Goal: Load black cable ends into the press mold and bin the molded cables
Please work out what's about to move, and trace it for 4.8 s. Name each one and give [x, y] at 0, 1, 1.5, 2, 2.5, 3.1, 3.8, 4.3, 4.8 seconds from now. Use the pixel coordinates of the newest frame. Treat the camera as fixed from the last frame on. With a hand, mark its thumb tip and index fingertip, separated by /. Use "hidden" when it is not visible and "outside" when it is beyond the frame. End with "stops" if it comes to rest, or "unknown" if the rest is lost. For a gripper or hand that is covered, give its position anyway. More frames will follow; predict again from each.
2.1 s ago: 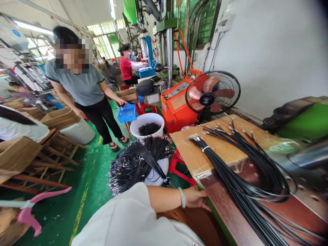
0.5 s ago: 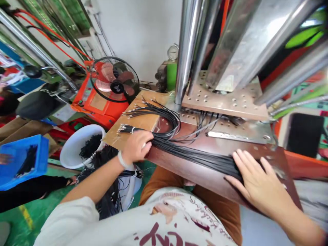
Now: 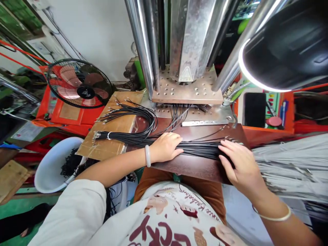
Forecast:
tied bundle of black cables: [172, 146] [190, 146] [182, 146] [184, 145] [178, 144] [167, 146] [171, 148] [178, 155] [181, 156]
slotted metal jig bar: [203, 123] [203, 123] [203, 123] [203, 123] [196, 130] [187, 140] [193, 141] [193, 139] [197, 141]
left hand: [184, 151]/[184, 140] [197, 151]/[189, 148] [206, 142]/[203, 144] [212, 140]/[206, 141] [204, 126]/[217, 126] [196, 116]/[196, 117] [187, 125]/[193, 126] [192, 136]/[197, 138] [191, 137]/[197, 139]
right hand: [221, 156]/[218, 146] [248, 150]/[254, 142] [255, 151]/[268, 144] [253, 152]/[267, 142] [218, 129]/[205, 122] [196, 133]/[196, 125] [206, 137]/[204, 139] [204, 143]/[199, 144] [210, 140]/[206, 142]

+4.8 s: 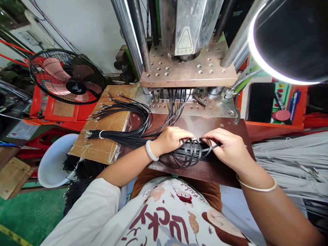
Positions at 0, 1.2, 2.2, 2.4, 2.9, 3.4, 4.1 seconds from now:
tied bundle of black cables: [177, 154] [173, 154] [175, 153] [163, 148] [166, 149] [167, 151] [169, 152]
left hand: [187, 136]/[193, 138] [183, 137]/[186, 139] [180, 132]/[187, 129] [211, 187]/[210, 182] [201, 201]/[208, 195] [178, 129]/[179, 132] [180, 137]/[181, 138]
right hand: [207, 139]/[203, 141] [230, 139]/[224, 133] [214, 140]/[208, 141] [214, 141]/[206, 143] [216, 141]/[204, 139] [218, 131]/[213, 131] [204, 141]/[200, 144]

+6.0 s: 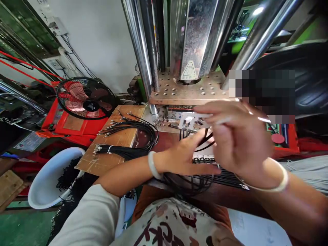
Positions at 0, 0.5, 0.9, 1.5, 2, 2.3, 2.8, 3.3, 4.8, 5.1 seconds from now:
tied bundle of black cables: [179, 180] [179, 180] [179, 180] [179, 180] [166, 168] [172, 169] [171, 168] [176, 167] [170, 164] [170, 164]
slotted metal jig bar: [204, 160] [204, 160] [204, 160] [204, 160] [204, 160] [204, 160] [188, 132] hidden [181, 110] hidden
slotted metal jig bar: [182, 128] [182, 128] [196, 132] [204, 132] stops
small bunch of black cables: [197, 140] [180, 133] [173, 130] [150, 127] [132, 123] [137, 124] stops
left hand: [209, 152]/[208, 135] [188, 115]/[194, 124] [184, 117]/[184, 124] [143, 109]/[145, 115] [120, 120]/[120, 125] [160, 146]/[165, 148] [171, 130]/[171, 130] [170, 107]/[174, 106] [143, 174]/[143, 169] [144, 174]/[144, 170]

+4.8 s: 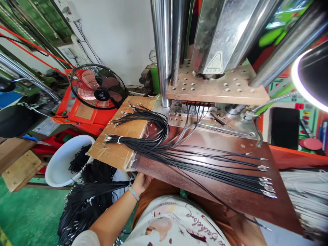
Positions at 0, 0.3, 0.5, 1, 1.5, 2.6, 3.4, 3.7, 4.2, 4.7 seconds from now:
tied bundle of black cables: [179, 161] [179, 161] [179, 161] [177, 160] [189, 162] [195, 160] [178, 151] [174, 154] [183, 159] [188, 169]
slotted metal jig bar: [221, 131] [221, 131] [221, 131] [221, 131] [216, 132] [227, 137] [206, 138] [205, 152] [208, 153] [208, 154]
left hand: [150, 167]/[150, 162] [151, 167]/[151, 163] [151, 166]/[154, 167] [175, 187]/[184, 185] [202, 166]/[204, 153] [225, 162]/[217, 160] [219, 127]/[221, 125] [214, 129]/[215, 129] [205, 141]/[213, 143] [206, 146]/[215, 149]

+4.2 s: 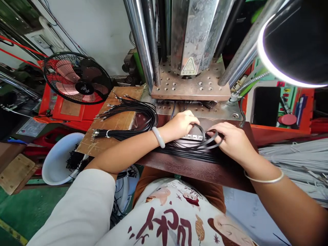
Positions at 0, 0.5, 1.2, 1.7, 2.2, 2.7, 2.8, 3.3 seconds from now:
tied bundle of black cables: [172, 146] [176, 154] [180, 157] [178, 154] [178, 156] stops
slotted metal jig bar: [194, 137] [194, 139] [202, 139] [199, 138] [201, 138] stops
left hand: [191, 126]/[198, 128] [191, 131]/[199, 133] [198, 140]/[199, 141] [186, 128]/[190, 128] [186, 132]/[194, 135] [191, 135]/[196, 138] stops
right hand: [211, 133]/[208, 136] [206, 139]/[202, 140] [214, 137]/[206, 139] [219, 136]/[212, 135] [221, 139]/[214, 140] [217, 140]/[213, 141] stops

